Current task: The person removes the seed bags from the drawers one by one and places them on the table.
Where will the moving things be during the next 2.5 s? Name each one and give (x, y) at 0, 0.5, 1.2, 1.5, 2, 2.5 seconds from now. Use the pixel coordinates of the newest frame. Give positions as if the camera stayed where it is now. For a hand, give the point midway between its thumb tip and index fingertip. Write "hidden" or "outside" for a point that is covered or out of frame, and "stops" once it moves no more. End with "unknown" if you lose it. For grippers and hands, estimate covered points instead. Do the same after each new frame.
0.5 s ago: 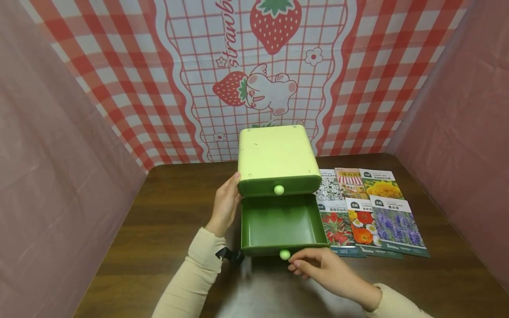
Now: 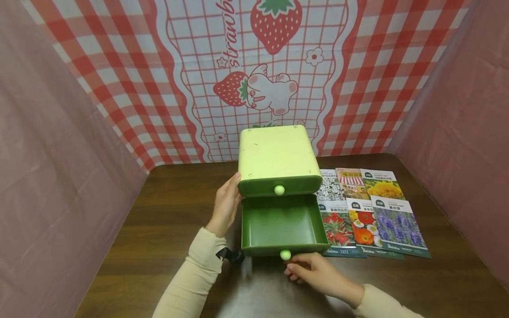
green plastic drawer with round knob: (282, 228) (283, 228) (283, 225) (282, 219) (280, 209) (279, 203)
right hand: (290, 266) (285, 260) (286, 252) (285, 241) (281, 216) (280, 208)

